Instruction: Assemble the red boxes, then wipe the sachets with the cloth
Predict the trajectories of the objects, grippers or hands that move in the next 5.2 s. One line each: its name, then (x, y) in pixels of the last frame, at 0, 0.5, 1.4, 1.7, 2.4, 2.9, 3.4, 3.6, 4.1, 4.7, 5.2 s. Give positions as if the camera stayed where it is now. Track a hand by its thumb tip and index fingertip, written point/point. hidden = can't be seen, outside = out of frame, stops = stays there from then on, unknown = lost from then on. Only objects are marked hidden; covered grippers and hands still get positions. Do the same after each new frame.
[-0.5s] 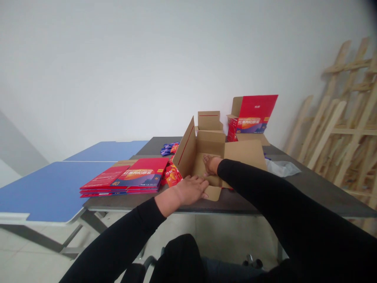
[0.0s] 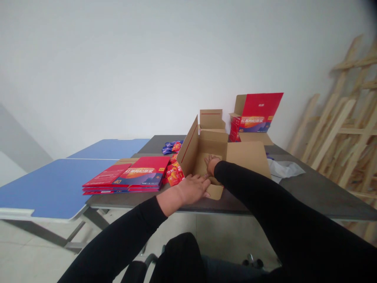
red cardboard box: (209, 160) (209, 160) (208, 161) (208, 160) (211, 161) (211, 162) (221, 141) (229, 134) (220, 131) (213, 117) (209, 116)
left hand: (209, 196)/(207, 186) (208, 199)/(206, 192) (208, 198)/(206, 191) (208, 198)/(205, 192) (207, 197)/(204, 191) (206, 199)/(206, 191) (190, 164)/(198, 163) (187, 169)/(193, 168) (197, 170)/(197, 165) (198, 173)/(198, 167) (198, 175)/(199, 168)
right hand: (205, 177)/(201, 165) (209, 178)/(202, 166) (208, 182)/(202, 170) (209, 182)/(199, 170) (237, 175)/(223, 167) (225, 171)/(228, 174) (235, 151)/(237, 155) (236, 143)/(238, 146) (224, 136)/(224, 137) (214, 117)/(214, 118) (207, 116)/(207, 116)

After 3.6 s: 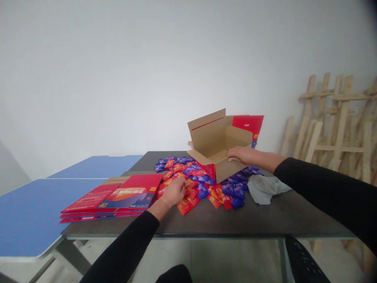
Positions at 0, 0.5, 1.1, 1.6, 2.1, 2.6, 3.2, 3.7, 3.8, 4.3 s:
red cardboard box: (220, 153) (212, 149) (205, 135) (202, 134) (203, 134) (205, 136) stops
left hand: (180, 188)/(187, 187) (191, 189)/(191, 182) (192, 192)/(192, 185) (192, 193)/(193, 186) (192, 194)/(192, 187) (192, 195)/(193, 187) (193, 192)/(193, 186) (194, 190)/(193, 184) (193, 190)/(193, 184) (193, 187)/(192, 184)
right hand: (227, 160)/(229, 163) (216, 153)/(216, 155) (206, 135)/(206, 136) (200, 134)/(200, 134) (202, 135)/(202, 135) (204, 136)/(203, 136) (204, 137)/(205, 134) (209, 155)/(207, 152) (208, 161)/(207, 162) (202, 182)/(202, 186)

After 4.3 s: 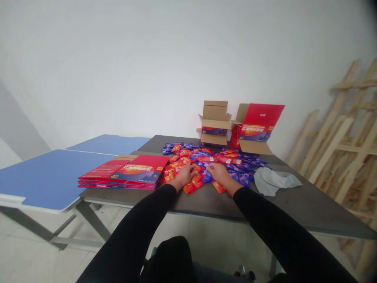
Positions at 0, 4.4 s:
red cardboard box: (125, 171) (213, 162)
left hand: (198, 171)/(197, 168) (188, 169)/(186, 154)
right hand: (207, 168)/(206, 171) (246, 164)/(246, 158)

